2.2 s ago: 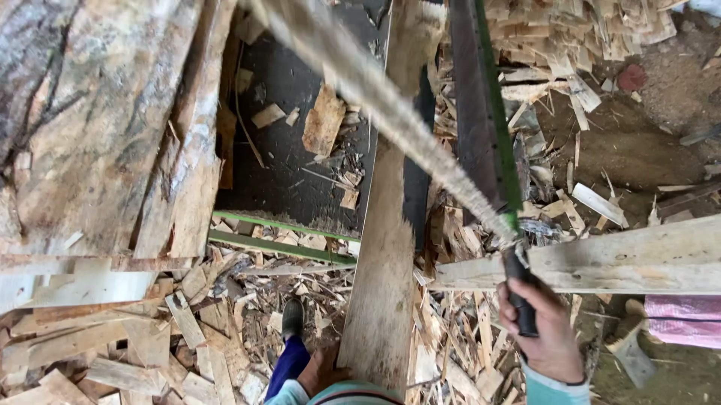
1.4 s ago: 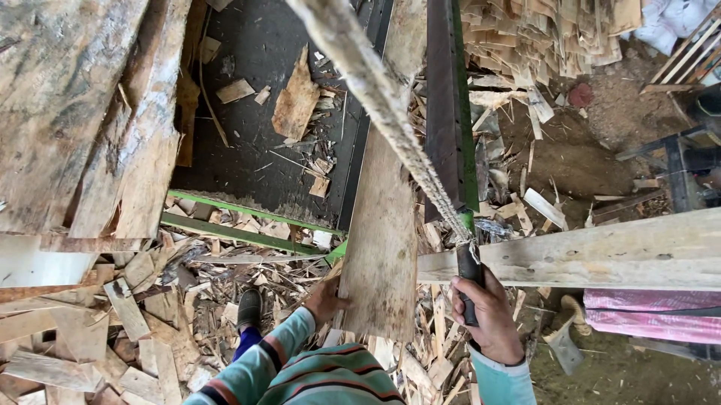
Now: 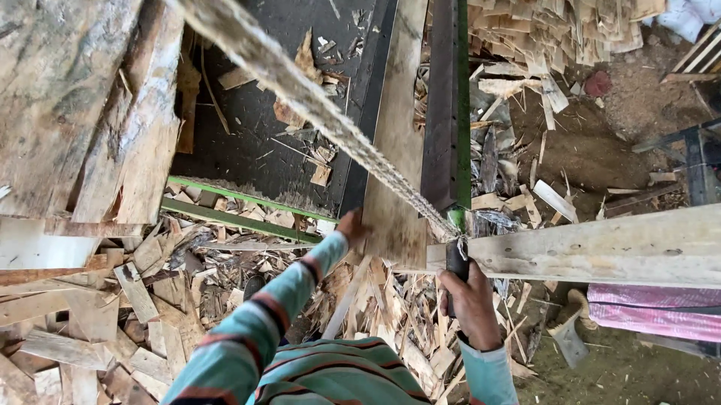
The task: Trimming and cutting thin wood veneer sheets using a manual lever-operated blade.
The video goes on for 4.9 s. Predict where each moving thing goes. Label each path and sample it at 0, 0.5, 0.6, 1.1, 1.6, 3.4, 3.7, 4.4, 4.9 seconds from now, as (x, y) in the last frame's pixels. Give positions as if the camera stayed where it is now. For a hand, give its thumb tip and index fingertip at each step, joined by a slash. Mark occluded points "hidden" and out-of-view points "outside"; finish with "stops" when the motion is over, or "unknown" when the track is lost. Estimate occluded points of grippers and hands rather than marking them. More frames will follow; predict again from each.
green lever blade with black handle: (448, 118) (435, 116) (432, 119) (437, 121) (437, 128) (377, 118) stops
long pale veneer strip: (400, 124) (399, 116) (399, 119) (402, 122) (383, 127) hidden hidden hidden hidden
left hand: (373, 231)/(371, 215) (380, 204)/(375, 191) (380, 203)/(375, 189) (377, 199)/(371, 187) (344, 236)/(348, 228) (31, 224)/(21, 198) (131, 263)/(123, 238) (105, 274)/(91, 249) (20, 224)/outside
right hand: (442, 272)/(448, 272) (419, 269)/(432, 262) (414, 269)/(426, 264) (422, 276)/(437, 261) (414, 298)/(425, 296) unknown

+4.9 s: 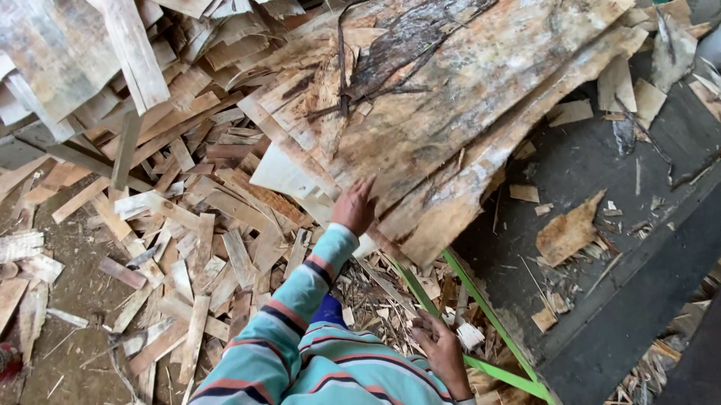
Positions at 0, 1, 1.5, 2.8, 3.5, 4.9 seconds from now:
dark mottled bark piece: (406, 39) (421, 33) (419, 14) hidden hidden hidden
left hand: (377, 196)/(373, 175) (370, 113)/(369, 113) (399, 136)/(399, 137) (357, 178)/(341, 144) (349, 145)/(327, 107) (397, 148)/(391, 124)
right hand: (415, 330)/(420, 313) (401, 248)/(410, 238) (418, 170)/(409, 173) (466, 196)/(469, 189) (379, 185)/(386, 173) (492, 203)/(495, 199)

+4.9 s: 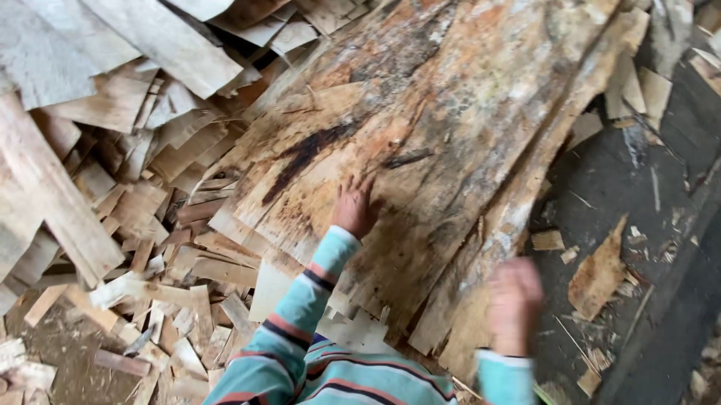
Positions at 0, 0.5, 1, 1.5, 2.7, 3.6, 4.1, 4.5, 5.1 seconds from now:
orange-brown veneer strip with dark stain: (355, 90) (353, 74) (359, 64) (373, 80) (401, 165) (406, 197) (394, 202) (414, 278) outside
small jagged orange veneer scrap: (408, 121) (408, 121) (408, 121) (408, 121) (453, 224) hidden hidden hidden hidden
left hand: (387, 202)/(375, 174) (330, 123)/(310, 98) (318, 102)/(315, 91) (332, 120)/(335, 88) (372, 260)/(343, 222) (340, 262)/(314, 233) (339, 270)/(317, 246) (351, 343)/(350, 303) (461, 369)/(466, 336)
right hand: (514, 272)/(516, 263) (412, 270)/(423, 252) (411, 264)/(422, 248) (409, 262)/(422, 248) (455, 259)/(453, 254) (476, 391)/(473, 374) (445, 338)/(463, 335) (437, 293)/(437, 277) outside/(515, 369)

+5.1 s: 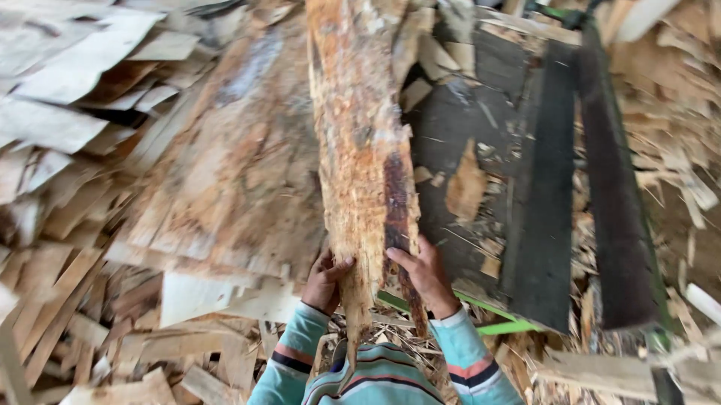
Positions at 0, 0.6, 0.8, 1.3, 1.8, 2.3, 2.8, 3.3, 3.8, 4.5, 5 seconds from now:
green lever blade with black handle: (622, 191) (622, 191) (627, 211) (622, 214) (596, 220) (621, 212) (624, 210) (637, 216) (644, 216) (621, 202) (588, 211)
orange-brown veneer strip with dark stain: (363, 146) (507, 230) (516, 221) (530, 199) (530, 196) (502, 186) (516, 194) (515, 185) (526, 219) (526, 201) (534, 192)
left hand: (351, 259)/(351, 239) (459, 295)/(462, 292) (472, 289)/(470, 279) (500, 264)/(492, 254) (501, 258)/(495, 247) (464, 260)/(457, 248) (520, 275)/(505, 241) (498, 250)/(493, 246) (474, 259)/(476, 255) (484, 254)/(482, 248) (489, 249)/(485, 243)
right hand: (388, 252)/(386, 237) (582, 376)/(567, 363) (661, 373)/(617, 361) (604, 365)/(604, 361) (561, 370)/(583, 361) (607, 363)/(617, 356) (606, 364)/(615, 361) (619, 370)/(622, 372) (625, 366)/(625, 366) (602, 351)/(606, 352) (549, 364)/(567, 356)

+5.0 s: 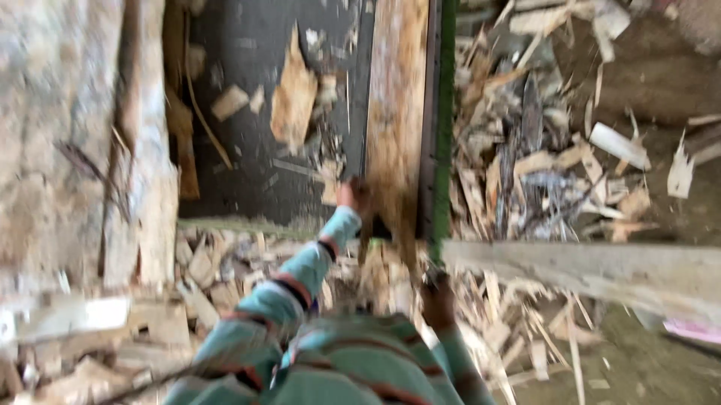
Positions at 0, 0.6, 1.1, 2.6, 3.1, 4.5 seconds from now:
green lever blade with black handle: (439, 118) (445, 129) (463, 147) (463, 155) (447, 153) (445, 138)
orange-brown veneer strip with dark stain: (397, 101) (374, 117) (310, 143) (256, 147) (241, 189) (315, 145)
left hand: (366, 185)/(361, 179) (352, 183)/(348, 174) (339, 208)/(335, 205) (342, 205)/(337, 199) (317, 198)/(322, 198) (305, 209)/(305, 202)
right hand: (429, 296)/(448, 280) (447, 299)/(458, 295) (444, 327)/(468, 308) (504, 324)/(493, 311) (450, 312)/(462, 298) (454, 325)/(463, 325)

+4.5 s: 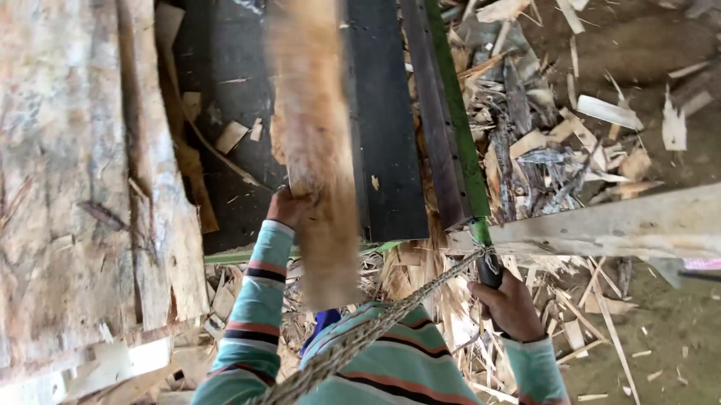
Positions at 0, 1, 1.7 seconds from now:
green lever blade with black handle: (444, 107) (470, 105) (432, 98)
orange-brown veneer strip with dark stain: (315, 135) (283, 162) (270, 169)
left hand: (313, 198)/(311, 192) (255, 148)/(252, 135) (269, 147)/(266, 128)
right hand: (472, 284)/(480, 285) (496, 266)/(508, 258) (457, 267)/(466, 257)

